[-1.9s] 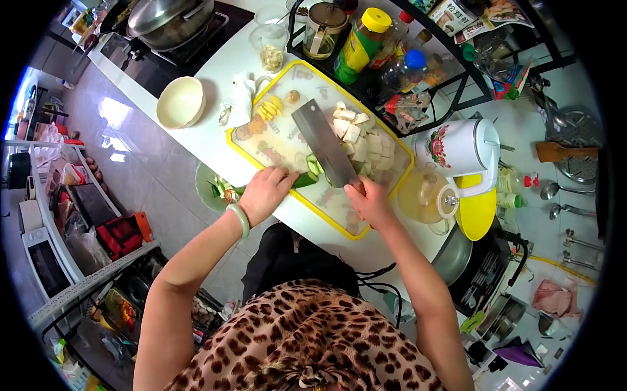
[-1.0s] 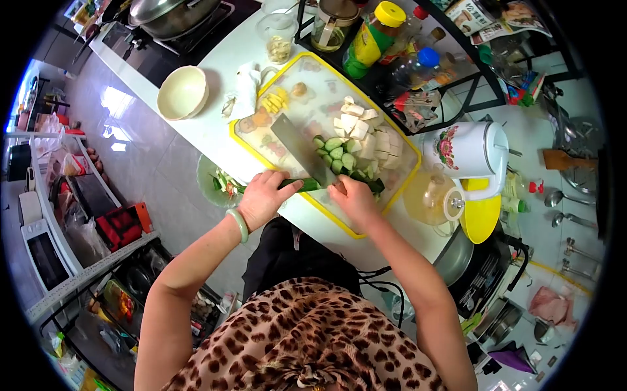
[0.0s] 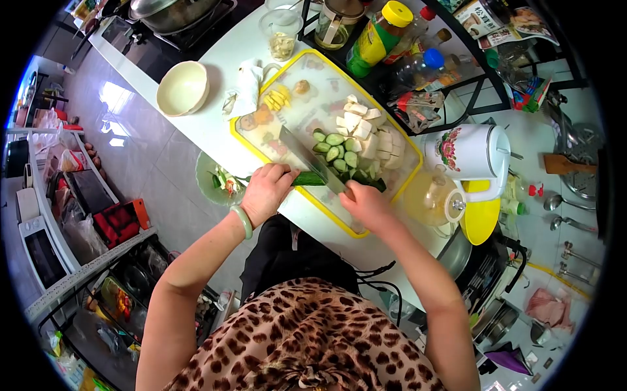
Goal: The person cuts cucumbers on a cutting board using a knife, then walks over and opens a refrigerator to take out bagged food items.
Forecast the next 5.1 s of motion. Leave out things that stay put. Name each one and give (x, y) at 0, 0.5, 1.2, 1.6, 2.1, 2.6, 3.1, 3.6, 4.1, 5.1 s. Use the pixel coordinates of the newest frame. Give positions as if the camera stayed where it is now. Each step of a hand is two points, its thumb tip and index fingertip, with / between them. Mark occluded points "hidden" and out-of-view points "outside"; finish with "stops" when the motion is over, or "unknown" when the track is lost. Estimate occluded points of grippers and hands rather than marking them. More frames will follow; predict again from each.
steel cleaver: (316, 164) (336, 153) (311, 153) (333, 158) (307, 156) (327, 160) (303, 159) (326, 159) (300, 154) (301, 144)
right hand: (341, 194)/(352, 196) (356, 194)/(368, 199) (330, 188)/(339, 190) (354, 197)/(366, 202) (329, 189)/(338, 191) (350, 197)/(362, 201) (324, 189)/(335, 192) (350, 198)/(362, 201) (321, 187)/(332, 189) (319, 180)/(330, 186)

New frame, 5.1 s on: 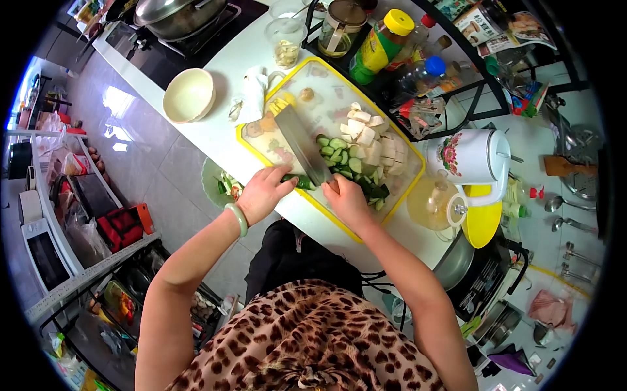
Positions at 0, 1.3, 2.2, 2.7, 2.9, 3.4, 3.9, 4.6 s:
steel cleaver: (306, 151) (326, 155) (324, 148) (312, 171) (297, 160) (306, 144) (305, 170) (278, 144)
right hand: (324, 186)/(335, 191) (345, 195)/(356, 203) (340, 185)/(349, 195) (334, 202)/(346, 207) (323, 194)/(331, 196) (329, 182)/(340, 193) (328, 205)/(340, 212) (301, 181)/(310, 182)

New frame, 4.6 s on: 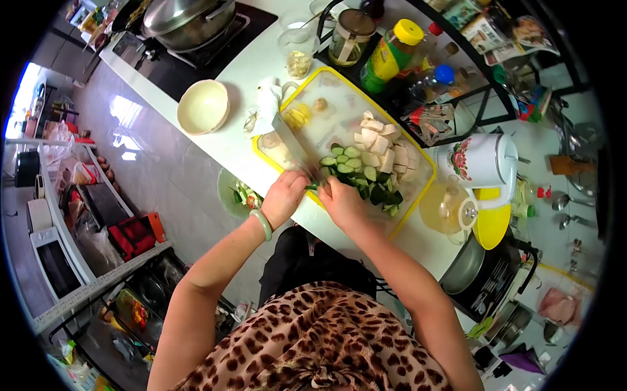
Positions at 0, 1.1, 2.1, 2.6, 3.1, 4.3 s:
steel cleaver: (300, 155) (394, 220) (415, 267) (401, 253) (226, 323) hidden
green cucumber: (312, 187) (236, 194) hidden hidden hidden hidden
left hand: (303, 190)/(306, 184) (232, 201)/(233, 190) (240, 289)/(241, 283) (193, 290)/(191, 284) (107, 242)/(104, 237) (82, 173)/(84, 175)
right hand: (321, 190)/(329, 191) (409, 257)/(414, 251) (415, 277)/(423, 266) (411, 278)/(416, 269) (171, 204)/(165, 196) (41, 91)/(40, 93)

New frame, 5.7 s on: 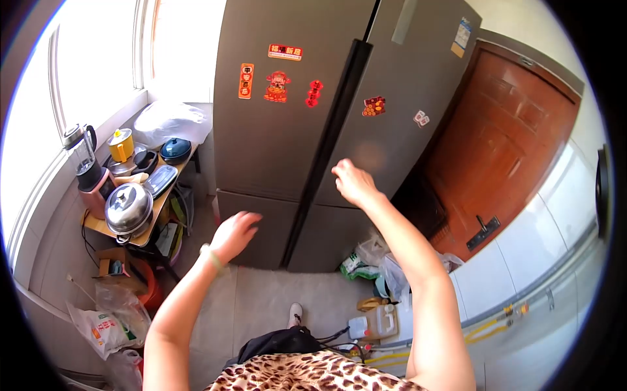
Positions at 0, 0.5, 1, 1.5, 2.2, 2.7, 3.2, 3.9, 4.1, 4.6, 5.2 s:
grey fridge door with display panel: (397, 106) (398, 97) (405, 101) (466, 126) (478, 139) (476, 133) (461, 101) stops
grey fridge door with red stickers: (284, 98) (288, 82) (296, 85) (213, 82) (158, 84) (157, 83) (143, 77) hidden hidden hidden hidden
clear bag of pink meat: hidden hidden hidden (361, 48) (361, 48) (361, 48) (361, 48) (356, 47) (351, 45) (330, 35) (364, 49)
left hand: (255, 230)/(258, 218) (318, 139)/(322, 137) (319, 149)/(320, 148) (137, 184)/(138, 170) (113, 179)/(118, 182) (116, 176)/(122, 178) (106, 195)/(100, 196) unknown
right hand: (340, 177)/(337, 174) (336, 142)/(335, 141) (369, 163)/(370, 163) (480, 201)/(476, 198) (490, 188)/(484, 185) (518, 192)/(517, 187) (369, 52)/(368, 42) (369, 52)/(372, 51) (360, 45)/(362, 44) (319, 42)/(316, 42) (374, 46)/(376, 50)

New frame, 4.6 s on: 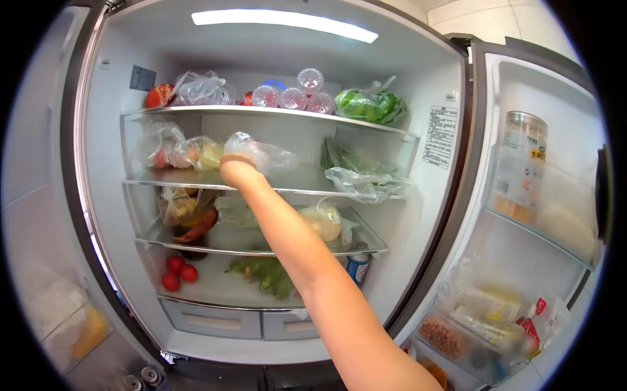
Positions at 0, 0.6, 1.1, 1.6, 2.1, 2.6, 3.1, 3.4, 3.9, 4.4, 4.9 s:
grey fridge door with red stickers: hidden hidden (44, 271) (43, 266) (43, 267) (42, 263) (43, 267) (44, 267) (43, 263) (46, 256) (40, 254)
clear bag of pink meat: (251, 153) (312, 160) (283, 174) (292, 171) stops
clear bag of pale yellow vegetable strips: (207, 153) (207, 153) (207, 153) (207, 153) (202, 159) (241, 145) (217, 158) (226, 159) (215, 165) (193, 160) (203, 166)
right hand: (230, 175)/(227, 174) (327, 151)/(331, 156) (295, 165)/(290, 150) (330, 165)/(333, 150) (204, 171)/(212, 145) (260, 152)/(262, 145) (225, 161)/(227, 153) (246, 171)/(243, 151) (218, 175)/(218, 145) (198, 166)/(196, 145) (228, 374)/(207, 358)

